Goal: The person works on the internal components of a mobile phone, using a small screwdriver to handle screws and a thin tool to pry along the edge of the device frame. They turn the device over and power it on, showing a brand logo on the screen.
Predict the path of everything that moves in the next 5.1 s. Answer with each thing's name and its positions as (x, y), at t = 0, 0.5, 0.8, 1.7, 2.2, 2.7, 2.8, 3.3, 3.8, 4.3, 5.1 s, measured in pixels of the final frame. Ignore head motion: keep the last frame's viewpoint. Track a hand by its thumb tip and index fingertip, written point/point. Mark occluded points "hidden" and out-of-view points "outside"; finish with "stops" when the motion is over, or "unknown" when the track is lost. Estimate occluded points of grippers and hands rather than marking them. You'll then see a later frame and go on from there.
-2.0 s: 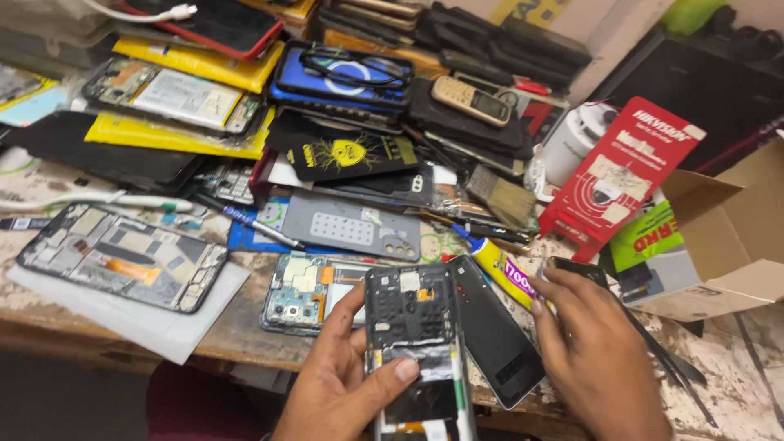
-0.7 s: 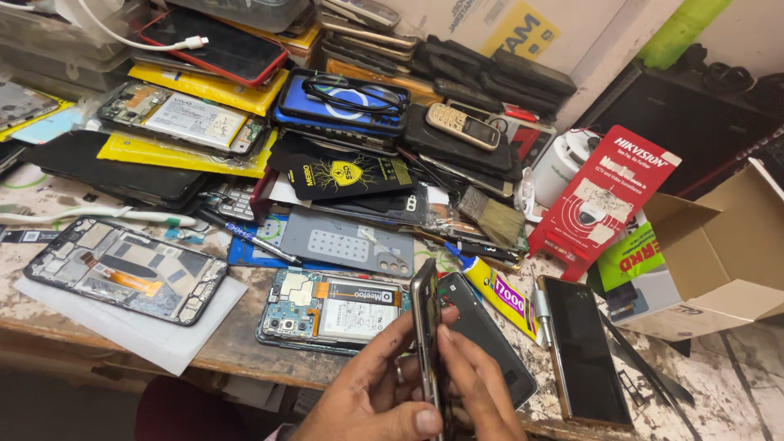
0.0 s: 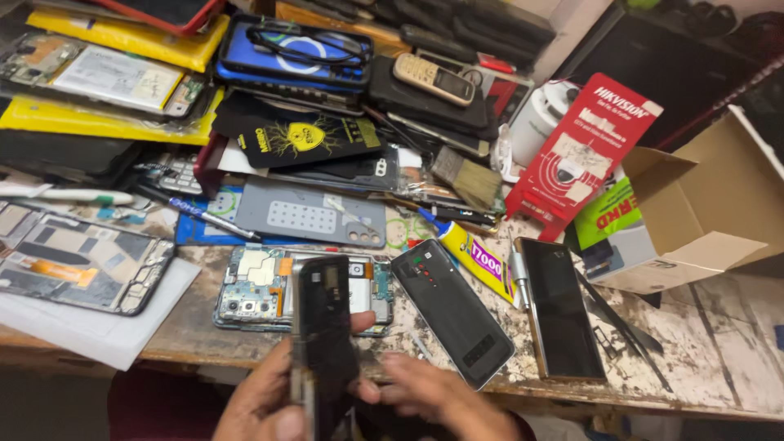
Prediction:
black smartphone with back cover removed: (323, 349) (282, 357) (280, 347) (296, 352) (290, 317) (387, 347) (429, 384) outside outside outside outside
dark phone back cover: (452, 312) (447, 319) (454, 310) (487, 281) (466, 284) (439, 310) stops
left hand: (292, 407)/(343, 319) (220, 367)/(310, 302) (219, 359)/(325, 299) (243, 371)/(346, 331) (329, 355)/(401, 334) (405, 390)/(442, 372) (419, 418)/(448, 394) outside/(433, 438) outside outside outside
right hand: (426, 411)/(393, 371) (489, 356)/(499, 319) (470, 385)/(507, 311) (532, 326)/(528, 310) (494, 348)/(501, 330) (672, 386)/(680, 376) (679, 400)/(693, 390) (622, 354)/(630, 347) (602, 392)/(615, 382) outside outside

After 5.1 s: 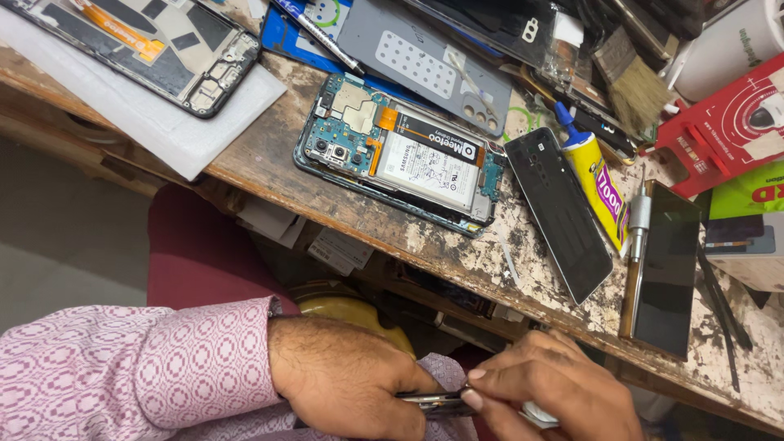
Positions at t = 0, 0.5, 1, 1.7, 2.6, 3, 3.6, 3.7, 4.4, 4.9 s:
black smartphone with back cover removed: (429, 402) (428, 408) (433, 413) (431, 351) (409, 379) (401, 395) (416, 386) (435, 391) (430, 306) (384, 299)
small black SIM tray: hidden hidden hidden hidden hidden hidden hidden hidden (468, 311) (432, 327)
left hand: (421, 431)/(423, 422) (423, 433)/(442, 422) (425, 434)/(444, 416) (401, 394)/(429, 318) (396, 420)/(421, 381) (384, 432)/(407, 395) (397, 432)/(414, 353) (405, 412)/(429, 334) (390, 283)/(411, 247) (353, 298)/(365, 264)
right hand: (469, 395)/(487, 387) (475, 412)/(498, 407) outside/(502, 420) (551, 353)/(592, 347) (475, 393)/(470, 373) (455, 409)/(450, 391) (553, 413)/(541, 390) (614, 382)/(605, 363) (532, 330)/(526, 317) (459, 363)/(494, 353)

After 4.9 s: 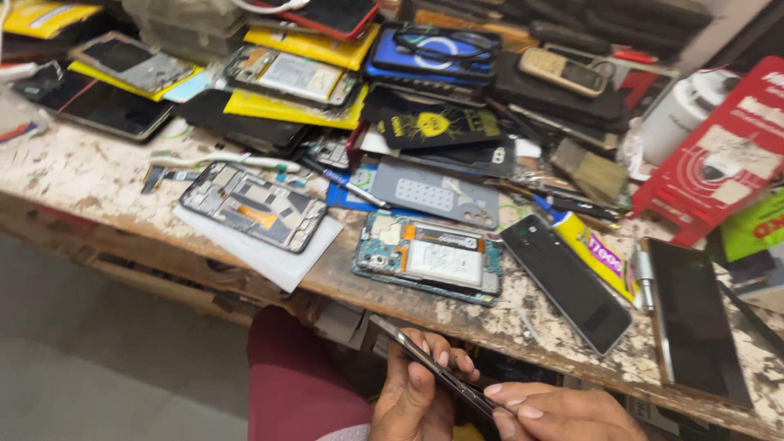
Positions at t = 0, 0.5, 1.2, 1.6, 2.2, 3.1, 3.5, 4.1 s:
black smartphone with back cover removed: (439, 371) (348, 380) (370, 350) (398, 348) (402, 359) (408, 367) (397, 371) (425, 373)
small black SIM tray: (480, 393) (388, 397) (434, 386) (458, 379) (467, 389) hidden hidden (466, 374)
left hand: (415, 369)/(422, 349) (323, 378)/(341, 366) (363, 365)/(371, 339) (397, 358)/(395, 333) (413, 368)/(401, 339) (423, 378)/(406, 344) (410, 382)/(392, 346) (412, 371)/(397, 346)
right hand: (510, 426)/(529, 406) (420, 421)/(424, 397) (471, 401)/(461, 398) (493, 408)/(480, 402) (508, 411)/(492, 403) (486, 409)/(494, 408) (491, 418)/(495, 418) (525, 418)/(511, 384)

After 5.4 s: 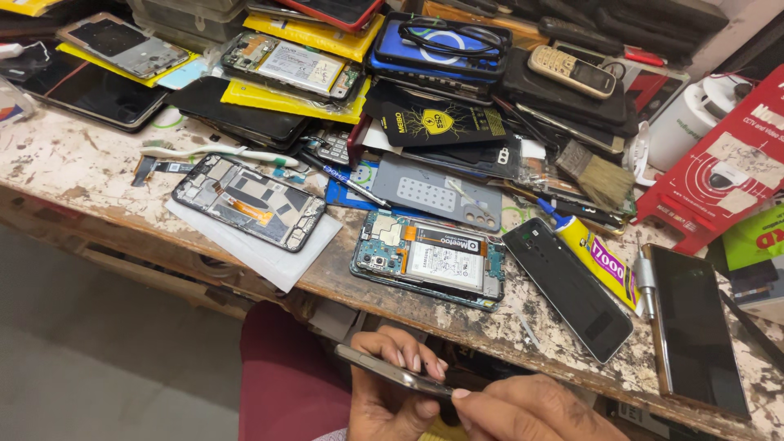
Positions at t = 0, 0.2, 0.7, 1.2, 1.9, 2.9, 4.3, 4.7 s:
black smartphone with back cover removed: (410, 380) (404, 382) (404, 362) (422, 370) (450, 382) outside outside outside
left hand: (438, 398)/(396, 358) (437, 404)/(391, 362) (377, 345)/(395, 358) (375, 333)/(383, 354) (453, 360)/(457, 326) (474, 430)/outside outside outside
right hand: (475, 440)/(463, 403) (479, 440)/(463, 413) (499, 386)/(497, 391) outside (636, 426)/(608, 423) outside/(521, 436) outside outside

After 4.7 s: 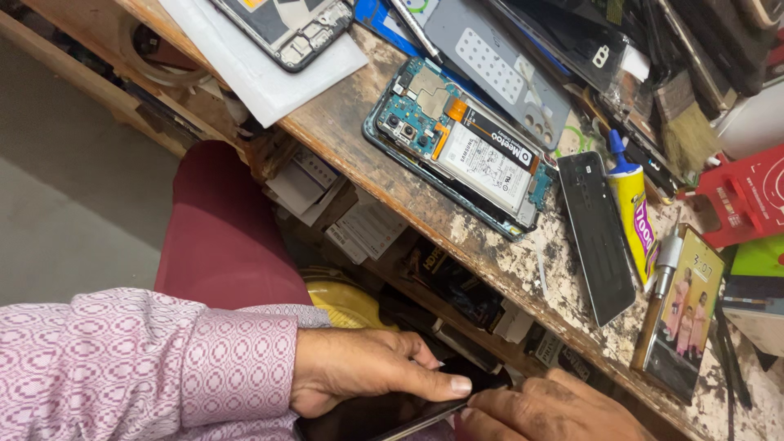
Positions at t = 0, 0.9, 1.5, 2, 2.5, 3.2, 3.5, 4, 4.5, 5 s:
black smartphone with back cover removed: (392, 414) (398, 406) (402, 407) (395, 411) (389, 409) (387, 418) (384, 420) (385, 416) (429, 392) (416, 380)
left hand: (461, 386)/(439, 392) (461, 379)/(445, 389) (467, 376)/(448, 391) (463, 378)/(443, 394) (458, 377)/(437, 406) (456, 380)/(444, 395) (455, 385)/(440, 393) (453, 381)/(443, 393) (450, 368)/(456, 371) (452, 345)/(458, 384)
right hand: (495, 434)/(468, 419) outside/(517, 428) (515, 410)/(527, 398) outside/(492, 416) (490, 435)/(473, 403) (462, 403)/(490, 411) (455, 429)/(472, 417) (452, 413)/(463, 396) (485, 386)/(520, 365) (476, 370)/(492, 337)

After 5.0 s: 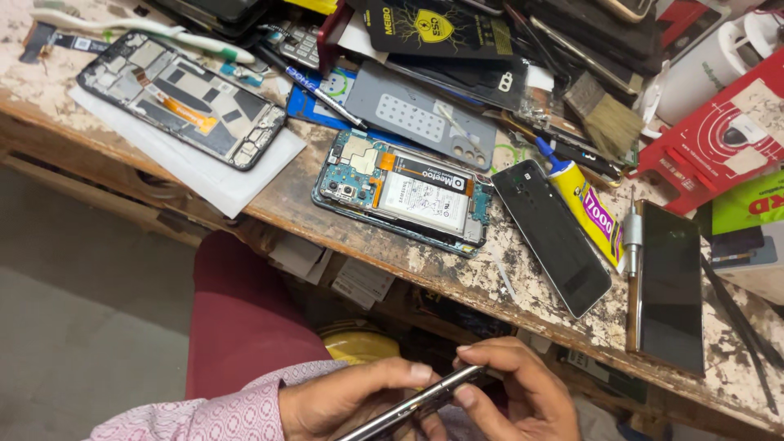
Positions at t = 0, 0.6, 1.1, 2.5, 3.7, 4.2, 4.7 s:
black smartphone with back cover removed: (404, 409) (405, 410) (463, 383) (524, 432) (517, 430) outside outside
left hand: (426, 369)/(443, 405) (417, 378)/(451, 405) (450, 361)/(508, 358) outside/(515, 421) outside/(509, 436) outside outside
right hand: (463, 389)/(469, 354) (456, 391)/(461, 352) (509, 405)/(528, 376) outside outside outside outside

